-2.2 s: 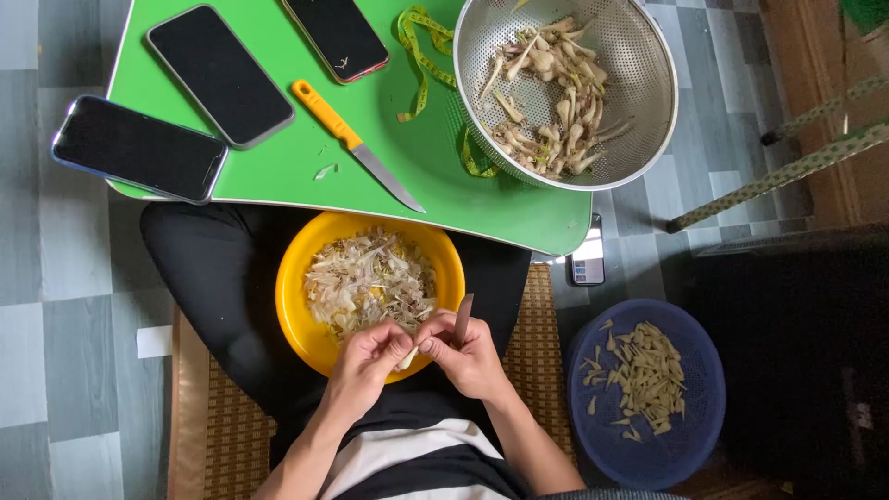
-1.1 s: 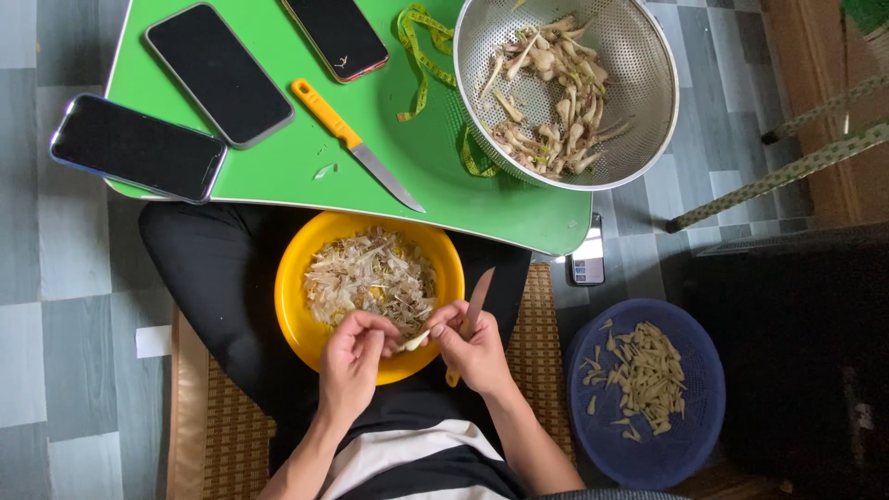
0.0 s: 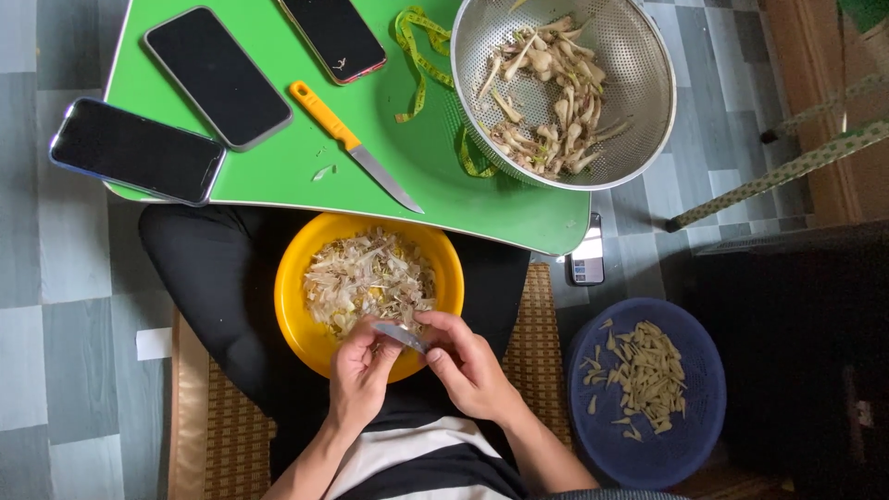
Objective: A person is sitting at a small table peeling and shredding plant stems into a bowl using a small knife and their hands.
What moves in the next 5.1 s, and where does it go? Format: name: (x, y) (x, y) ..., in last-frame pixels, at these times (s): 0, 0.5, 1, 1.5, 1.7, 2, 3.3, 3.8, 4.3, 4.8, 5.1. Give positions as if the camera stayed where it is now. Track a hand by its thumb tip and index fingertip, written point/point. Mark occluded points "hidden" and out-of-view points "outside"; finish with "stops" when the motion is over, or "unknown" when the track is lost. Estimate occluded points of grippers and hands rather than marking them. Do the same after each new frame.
small white scallion bulb: (393, 337) (392, 339) (399, 339) (407, 340) (408, 339) (393, 341) (402, 350) (381, 340) (374, 345) (410, 354) (597, 390)
left hand: (400, 341)/(405, 336) (401, 340)/(406, 336) (399, 340)/(401, 339) (406, 344)/(409, 332) (407, 342)/(406, 333) (402, 340)/(397, 336) (410, 353)/(403, 359) (387, 339)/(375, 351) (388, 339)/(372, 352) (420, 350)/(407, 355) (598, 385)/(596, 387)
right hand: (431, 352)/(418, 317) (427, 356)/(411, 328) (424, 353)/(413, 341) (433, 327)/(430, 307) (438, 326)/(436, 325) (431, 354)/(412, 330) (423, 346)/(413, 332) (432, 355)/(405, 326) (421, 363)/(397, 335) (426, 332)/(404, 306) (440, 317)/(420, 297)

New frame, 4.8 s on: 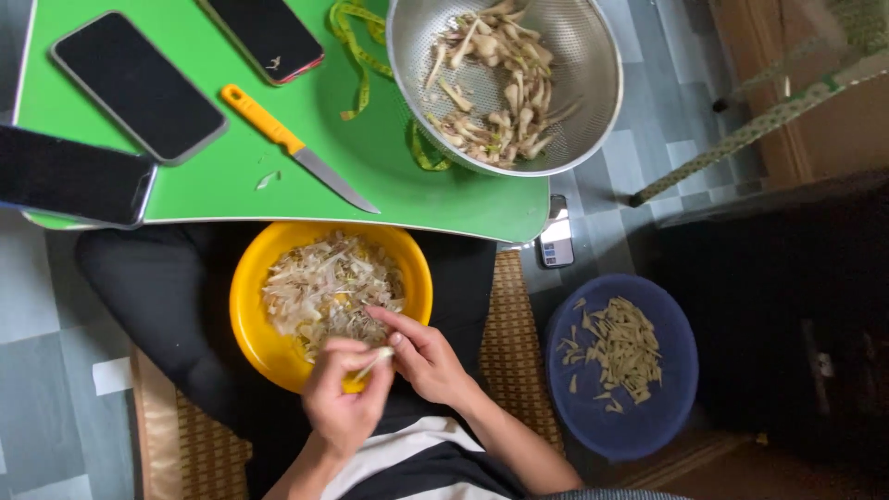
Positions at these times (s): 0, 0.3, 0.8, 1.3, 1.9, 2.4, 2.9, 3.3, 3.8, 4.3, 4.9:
yellow-handled paring knife: (390, 351) (392, 346) (397, 338) (395, 355) (390, 352) (405, 343) (463, 357) (479, 339) (465, 334) (389, 318) (436, 304)
small white scallion bulb: (375, 360) (562, 376) (383, 328) (377, 342) (370, 348) hidden hidden hidden hidden hidden hidden
left hand: (385, 355)/(372, 361) (563, 371)/(561, 373) (390, 339)/(386, 338) (376, 345)/(370, 345) (377, 352)/(373, 352) (366, 344)/(367, 337) (298, 353)/(308, 350) (344, 318)/(331, 260) (309, 287)/(311, 271) (345, 314)/(342, 301) (323, 304)/(312, 258)
right hand: (391, 335)/(367, 310) (406, 317)/(385, 299) (419, 350)/(393, 324) (400, 362)/(378, 335) (396, 357)/(374, 339) (403, 346)/(385, 317) (435, 376)/(455, 391) (487, 352)/(450, 332) (459, 348)/(426, 332) (367, 327)/(366, 302) (404, 300)/(399, 290)

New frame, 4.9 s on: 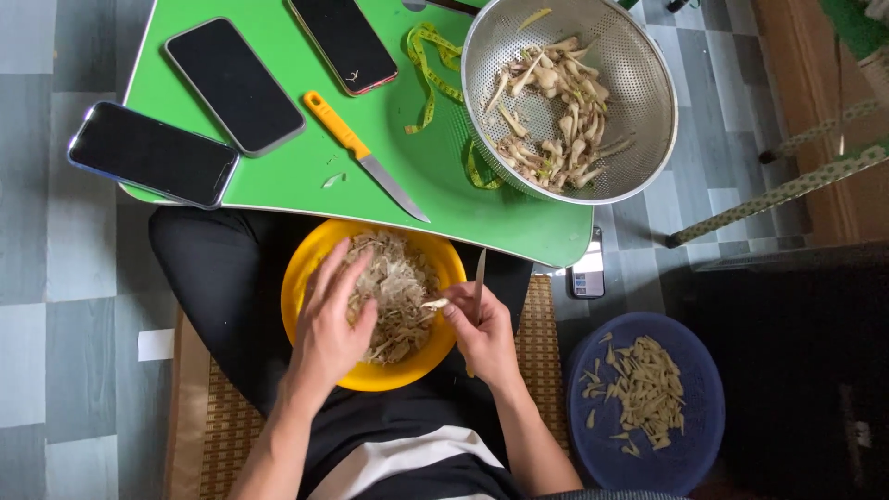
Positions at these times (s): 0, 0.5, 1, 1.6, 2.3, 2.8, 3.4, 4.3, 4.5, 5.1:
yellow-handled paring knife: (475, 314) (462, 328) (463, 329) (452, 335) (453, 319) (460, 330) (463, 331) (474, 334) (466, 345) (470, 331)
small white scallion bulb: (435, 304) (415, 321) (427, 315) (420, 325) (418, 341) (417, 337) (419, 336) (415, 322) (411, 329) (426, 310)
left hand: (372, 298)/(369, 254) (409, 324)/(405, 324) (395, 344)/(390, 349) (419, 328)/(411, 337) (414, 340)/(417, 343) (415, 345)/(416, 341) (413, 339)/(407, 341) (383, 327)/(389, 321) (402, 333)/(402, 330) (381, 307)/(388, 278)
right hand: (445, 306)/(442, 296) (419, 336)/(430, 326) (431, 323)/(431, 323) (423, 323)/(419, 339) (424, 317)/(424, 326) (424, 336)/(422, 335) (428, 327)/(426, 332) (440, 322)/(439, 321) (433, 336)/(429, 339) (440, 315)/(443, 330)

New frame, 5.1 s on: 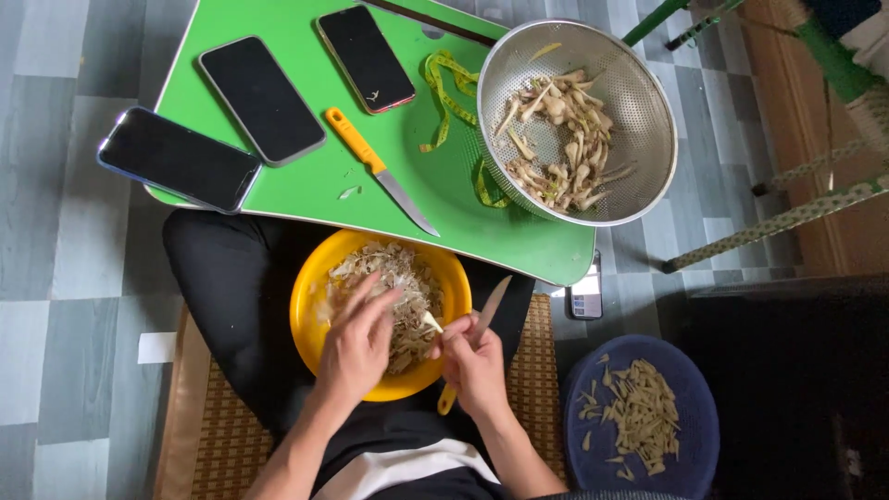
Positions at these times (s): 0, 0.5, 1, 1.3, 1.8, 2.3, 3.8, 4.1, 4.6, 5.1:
yellow-handled paring knife: (474, 344) (440, 343) (429, 349) (430, 346) (429, 348) (415, 339) (435, 347) (435, 349) (441, 347) (434, 354)
small white scallion bulb: (432, 322) (429, 333) (402, 341) (401, 340) (403, 342) (405, 341) (408, 333) (406, 336) (417, 340) (403, 349)
left hand: (388, 317)/(396, 289) (405, 333)/(405, 311) (407, 348)/(400, 340) (408, 349)/(401, 341) (410, 348)/(398, 348) (409, 346)/(402, 340) (403, 328)/(402, 331) (398, 329)/(394, 332) (389, 321)/(395, 295) (411, 354)/(410, 342)
right hand: (445, 327)/(448, 342) (454, 344)/(430, 323) (433, 357)/(416, 330) (432, 354)/(416, 327) (429, 354)/(412, 330) (416, 343)/(410, 330) (412, 340)/(414, 352) (414, 344)/(420, 358) (422, 343)/(427, 364) (448, 364)/(427, 342)

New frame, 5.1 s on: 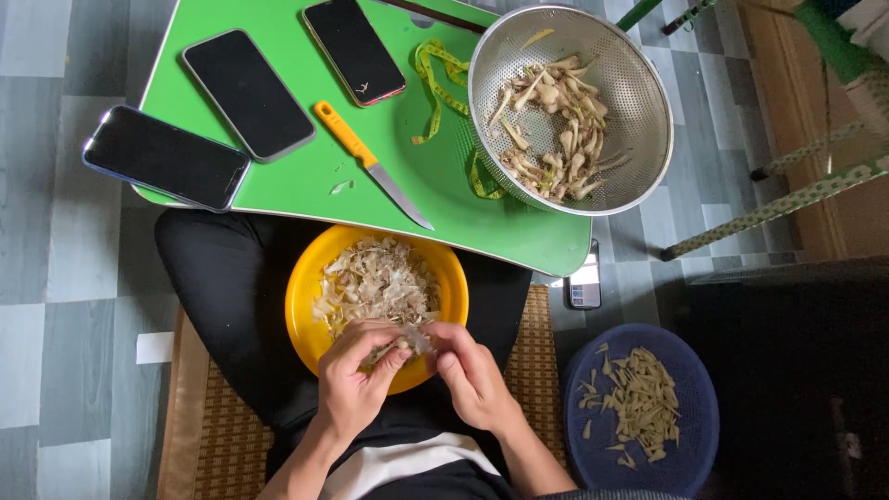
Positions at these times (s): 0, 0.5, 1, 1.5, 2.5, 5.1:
yellow-handled paring knife: (431, 349) (427, 364) (430, 363) (439, 351) (454, 333) (431, 298)
left hand: (408, 349)/(406, 337) (410, 358)/(408, 334) (409, 352)/(410, 334) (409, 348)/(414, 339) (411, 346)/(397, 328) (382, 301)/(380, 294)
right hand: (445, 358)/(424, 336) (430, 376)/(415, 343) (434, 372)/(418, 349) (444, 340)/(422, 318) (427, 337)/(427, 348) (412, 334)/(410, 310)

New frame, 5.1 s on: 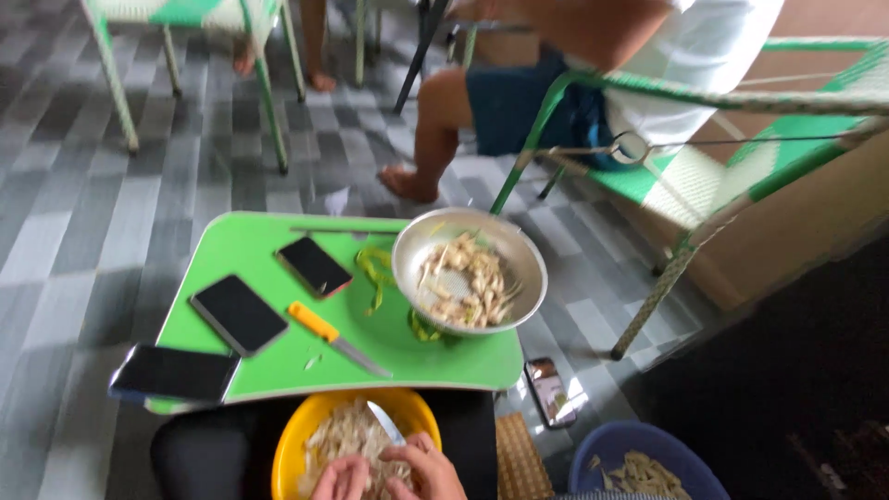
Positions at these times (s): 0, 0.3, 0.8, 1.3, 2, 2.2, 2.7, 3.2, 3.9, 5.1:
yellow-handled paring knife: (399, 440) (404, 440) (508, 461) (463, 464) (453, 447) (452, 452) (454, 453) (455, 453) (410, 420) (425, 458)
left hand: (362, 466)/(359, 460) (383, 469)/(384, 471) (355, 451)/(346, 458) (352, 499)/(376, 460) (381, 495)/(395, 468) (378, 482)/(397, 469) (324, 451)/(340, 429) (381, 466)/(365, 457) (374, 444)/(378, 432) (385, 460)/(385, 457)
right hand: (387, 479)/(383, 457) (387, 474)/(395, 472) (568, 451)/(535, 450) (486, 483)/(466, 490) (439, 459)/(427, 461) (441, 463)/(428, 469) (445, 459)/(431, 464) (446, 462)/(431, 464) (384, 465)/(404, 464) (409, 454)/(410, 475)

